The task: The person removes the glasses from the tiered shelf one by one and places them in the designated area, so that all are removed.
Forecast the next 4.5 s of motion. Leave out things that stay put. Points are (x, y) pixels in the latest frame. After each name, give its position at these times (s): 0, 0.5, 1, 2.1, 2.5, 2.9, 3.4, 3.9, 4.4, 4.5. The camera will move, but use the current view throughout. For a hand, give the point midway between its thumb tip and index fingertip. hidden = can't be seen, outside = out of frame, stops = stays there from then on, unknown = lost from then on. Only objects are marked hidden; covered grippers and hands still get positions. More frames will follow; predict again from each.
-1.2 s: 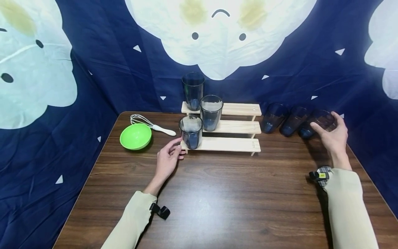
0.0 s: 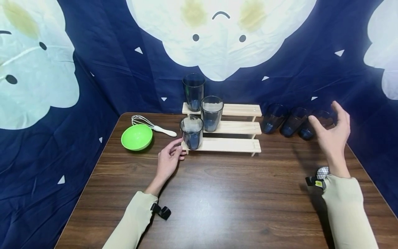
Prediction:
right hand: (319, 109) (298, 106) (280, 106) (242, 97) (234, 93) (225, 90) (213, 91) (207, 87) (199, 81) (198, 80)

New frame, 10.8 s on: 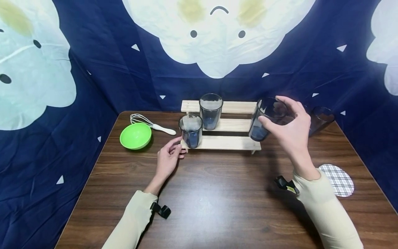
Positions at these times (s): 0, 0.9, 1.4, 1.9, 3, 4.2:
smoky blue drinking glass: (266, 119) (281, 128) (279, 130) (277, 132) stops
right hand: (263, 107) (281, 119) (278, 122) (276, 125) (278, 126) (276, 115)

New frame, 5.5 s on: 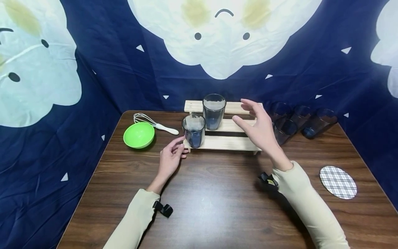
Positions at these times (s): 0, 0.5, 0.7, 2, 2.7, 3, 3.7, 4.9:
smoky blue drinking glass: (214, 112) (214, 112) (214, 112) (214, 112) (220, 113) (222, 114) (234, 113) (274, 110)
right hand: (232, 108) (219, 104) (216, 103) (208, 103) (215, 103) (217, 103) (230, 101) (275, 96)

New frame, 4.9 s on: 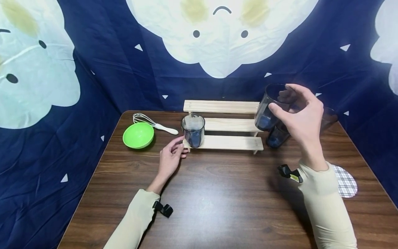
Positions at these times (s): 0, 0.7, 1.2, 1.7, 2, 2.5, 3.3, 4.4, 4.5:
smoky blue drinking glass: (274, 108) (290, 110) (313, 111) (323, 114) (324, 117) (319, 125) (311, 134) (302, 135) (301, 135)
right hand: (274, 94) (297, 94) (319, 98) (331, 102) (331, 108) (323, 117) (312, 124) (306, 129) (305, 129)

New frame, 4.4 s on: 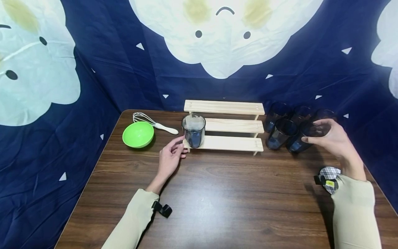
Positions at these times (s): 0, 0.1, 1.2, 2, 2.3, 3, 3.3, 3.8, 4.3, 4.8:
right hand: (306, 131) (305, 131) (313, 127) (297, 115) (283, 113) (244, 113) (230, 114) (212, 118) (198, 122) (187, 122)

